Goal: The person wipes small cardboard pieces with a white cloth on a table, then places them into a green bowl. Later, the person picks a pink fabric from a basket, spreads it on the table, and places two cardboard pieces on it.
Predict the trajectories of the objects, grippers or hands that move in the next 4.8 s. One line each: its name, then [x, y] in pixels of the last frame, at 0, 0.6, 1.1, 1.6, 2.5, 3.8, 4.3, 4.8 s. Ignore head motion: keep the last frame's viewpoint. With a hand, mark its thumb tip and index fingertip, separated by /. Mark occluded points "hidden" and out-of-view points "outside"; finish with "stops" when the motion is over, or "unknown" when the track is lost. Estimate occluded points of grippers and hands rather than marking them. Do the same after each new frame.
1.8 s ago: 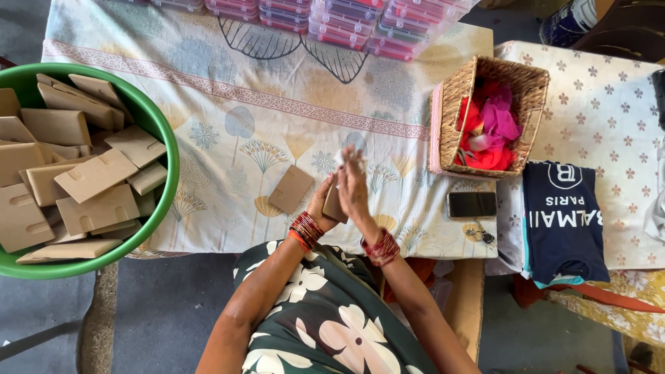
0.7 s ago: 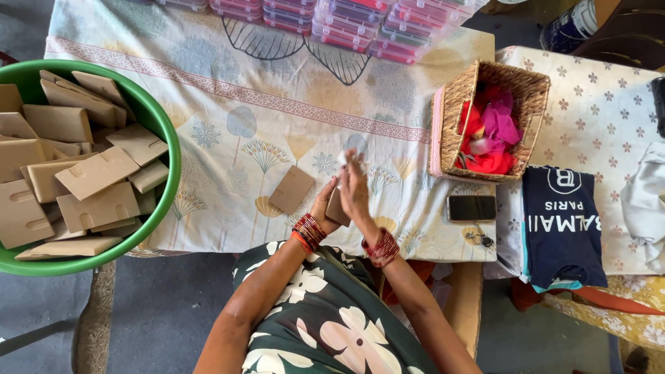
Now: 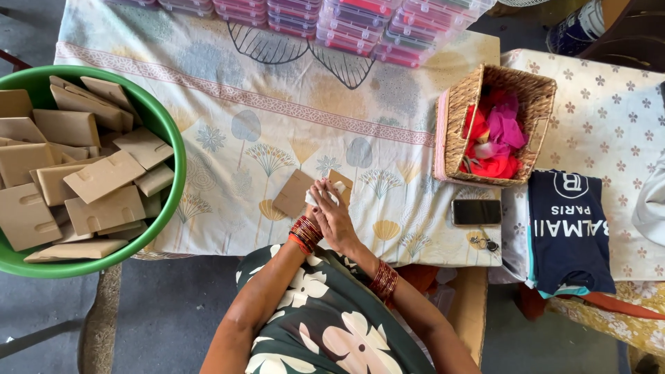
small white cloth: [322, 195] [326, 194] [323, 193] [321, 190] [358, 163] [325, 195] [363, 179] [338, 204]
notched brown cardboard piece: [339, 189] [337, 186] [337, 183] [338, 179] [341, 194] [335, 184] [343, 196] [325, 173]
left hand: [317, 190]/[331, 178] [320, 175]/[332, 185] [321, 174]/[337, 180] [319, 176]/[339, 175] [330, 177]/[348, 177] [321, 178]/[336, 182] [331, 177]/[344, 179] [319, 165]/[308, 158]
right hand: [319, 204]/[316, 183] [322, 204]/[320, 183] [317, 207]/[316, 184] [318, 200]/[318, 177] [355, 170]/[361, 154] [318, 206]/[317, 183] [370, 169]/[360, 165] [354, 184]/[341, 179]

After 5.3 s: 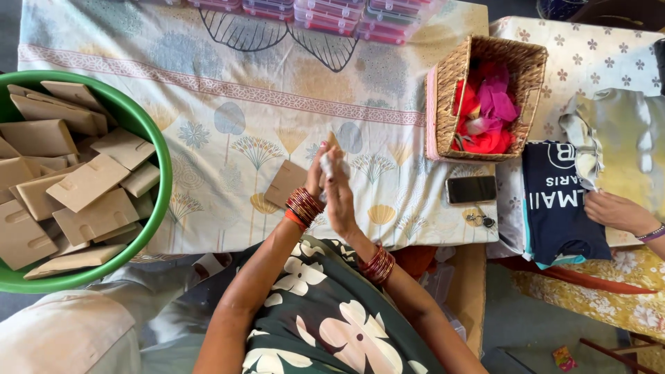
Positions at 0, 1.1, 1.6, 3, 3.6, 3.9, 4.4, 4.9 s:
small white cloth: [329, 166] [316, 143] [324, 139] [323, 150] [329, 139] [338, 130] [359, 116] [352, 141]
notched brown cardboard piece: [331, 148] [331, 134] hidden [331, 126] [328, 146] [326, 157] [337, 151] [333, 153]
left hand: [321, 148]/[336, 146] [314, 129]/[335, 125] [307, 132]/[331, 129] [312, 133]/[334, 135] [323, 143]/[341, 143] [325, 128]/[342, 128] [321, 133]/[330, 131] [330, 143]/[316, 129]
right hand: [332, 178]/[335, 152] [312, 152]/[309, 129] [320, 152]/[317, 129] [322, 160]/[320, 136] [328, 155]/[328, 128] [343, 143]/[342, 121] [373, 108]/[360, 101] [359, 140]/[358, 122]

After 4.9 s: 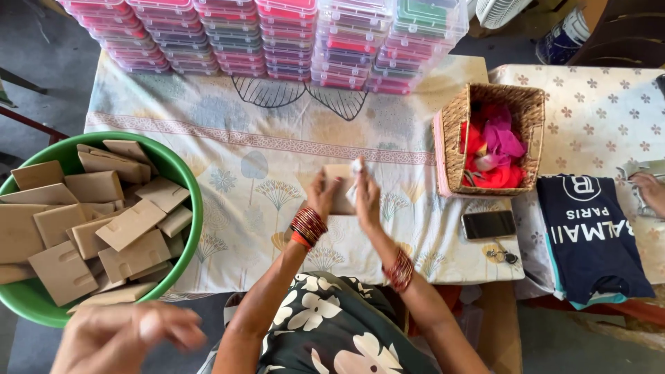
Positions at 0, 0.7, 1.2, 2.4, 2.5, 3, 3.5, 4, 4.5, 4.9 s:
small white cloth: [355, 177] [363, 164] [350, 186] [341, 191] [357, 177] [320, 201] [331, 189] [366, 214] [370, 235] [375, 233]
notched brown cardboard piece: [340, 189] [347, 201] [347, 225] [322, 181] [328, 183] [327, 185] [327, 209] [327, 222] [278, 191] [284, 193]
left hand: [336, 179]/[323, 168] [343, 193]/[344, 180] [355, 224]/[351, 204] [327, 182]/[322, 182] [334, 184]/[325, 181] [313, 183]/[331, 186] [327, 188]/[342, 189] [320, 204]/[335, 208] [273, 199]/[268, 183] [313, 234]/[297, 215]
right hand: [361, 174]/[361, 160] [378, 157]/[366, 153] [355, 180]/[345, 163] [343, 197]/[348, 174] [363, 179]/[368, 159] [327, 212]/[325, 188] [333, 206]/[334, 186] [374, 197]/[364, 198] [381, 221]/[368, 216] [388, 219]/[370, 215]

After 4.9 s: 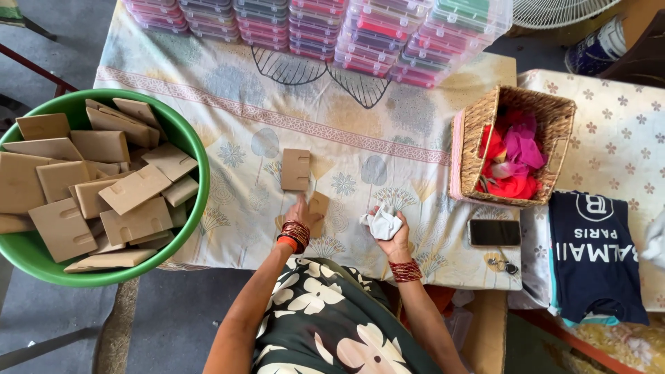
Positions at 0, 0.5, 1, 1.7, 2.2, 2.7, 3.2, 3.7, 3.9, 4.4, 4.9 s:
small white cloth: [382, 222] [333, 192] [335, 188] [356, 162] [359, 161] [360, 158] [358, 161] [351, 159] [333, 186] [331, 182] [333, 180]
notched brown cardboard piece: [316, 212] [342, 185] [349, 179] [353, 213] [357, 213] [356, 210] [354, 213] [350, 209] [352, 176] stops
left hand: [319, 217]/[305, 196] [329, 179]/[345, 182] [336, 175]/[350, 177] [347, 177]/[363, 174] [348, 178]/[365, 179] [347, 175]/[364, 175] [344, 179]/[361, 177] [341, 177]/[357, 176] [330, 170]/[348, 175] [328, 174]/[342, 173] [332, 170]/[348, 175]
right hand: [398, 210]/[379, 204] [338, 204]/[341, 183] [340, 198]/[342, 173] [356, 174]/[363, 151] [360, 171]/[363, 149] [360, 167]/[367, 144] [359, 171]/[363, 148] [350, 171]/[355, 148] [335, 199]/[340, 175] stops

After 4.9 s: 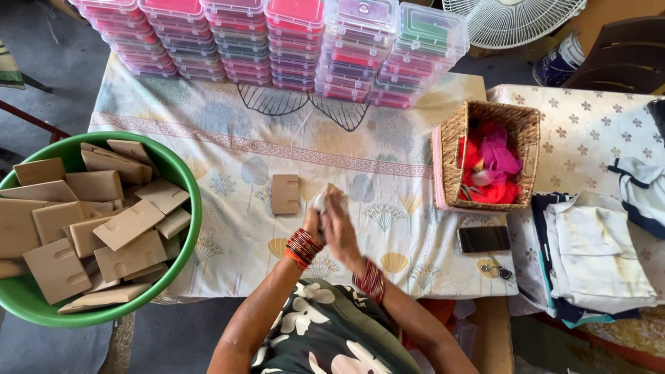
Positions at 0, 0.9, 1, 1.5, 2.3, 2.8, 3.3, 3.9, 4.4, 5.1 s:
small white cloth: [321, 202] [350, 189] [358, 199] [346, 213] [356, 185] [351, 178] [351, 177] [341, 185] [346, 181] [328, 208]
notched brown cardboard piece: [334, 197] [343, 222] [338, 221] [321, 204] [346, 209] [341, 215] [341, 213] [334, 217] [335, 217] [338, 199]
left hand: [321, 193]/[337, 197] [330, 201]/[349, 205] [332, 204]/[343, 203] [320, 201]/[302, 188] [341, 204]/[352, 207] [338, 197]/[353, 197] [335, 196]/[351, 194] [330, 197]/[346, 197] [331, 196]/[347, 194] [324, 197]/[343, 197]
right hand: [325, 214]/[328, 192] [355, 187]/[351, 194] [363, 188]/[351, 186] [353, 212]/[344, 208] [358, 197]/[361, 182] [356, 189]/[358, 170] [355, 187]/[357, 168] [342, 198]/[347, 179] [348, 193]/[354, 174] [330, 222]/[333, 200]

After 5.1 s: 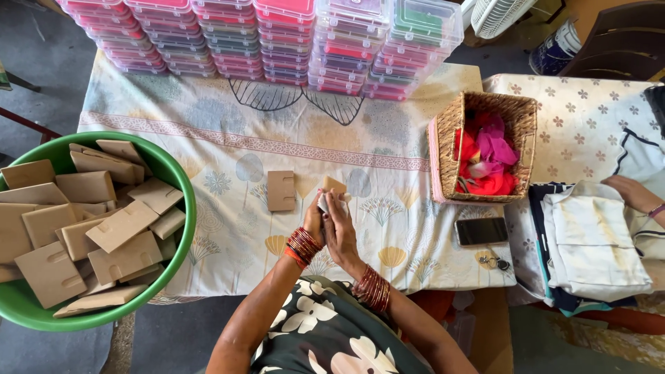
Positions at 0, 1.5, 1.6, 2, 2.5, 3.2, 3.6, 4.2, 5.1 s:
small white cloth: [324, 202] [336, 186] [320, 196] [339, 187] [330, 192] [303, 196] [299, 199] [327, 188] [318, 199]
notched brown cardboard piece: [335, 192] [330, 210] [333, 185] [331, 213] [327, 205] [322, 195] [318, 192] [324, 220] [329, 190]
left hand: [320, 191]/[340, 190] [325, 186]/[344, 187] [319, 187]/[339, 188] [325, 191]/[344, 187] [322, 201]/[340, 196] [309, 197]/[328, 198] [303, 196]/[322, 192] [320, 200]/[338, 196] [318, 192]/[334, 192]
right hand: [326, 216]/[329, 194] [334, 195]/[339, 171] [319, 207]/[316, 185] [336, 199]/[341, 177] [330, 206]/[333, 183] [306, 205]/[309, 183] [297, 212]/[299, 188] [323, 199]/[327, 176] [321, 210]/[323, 188]

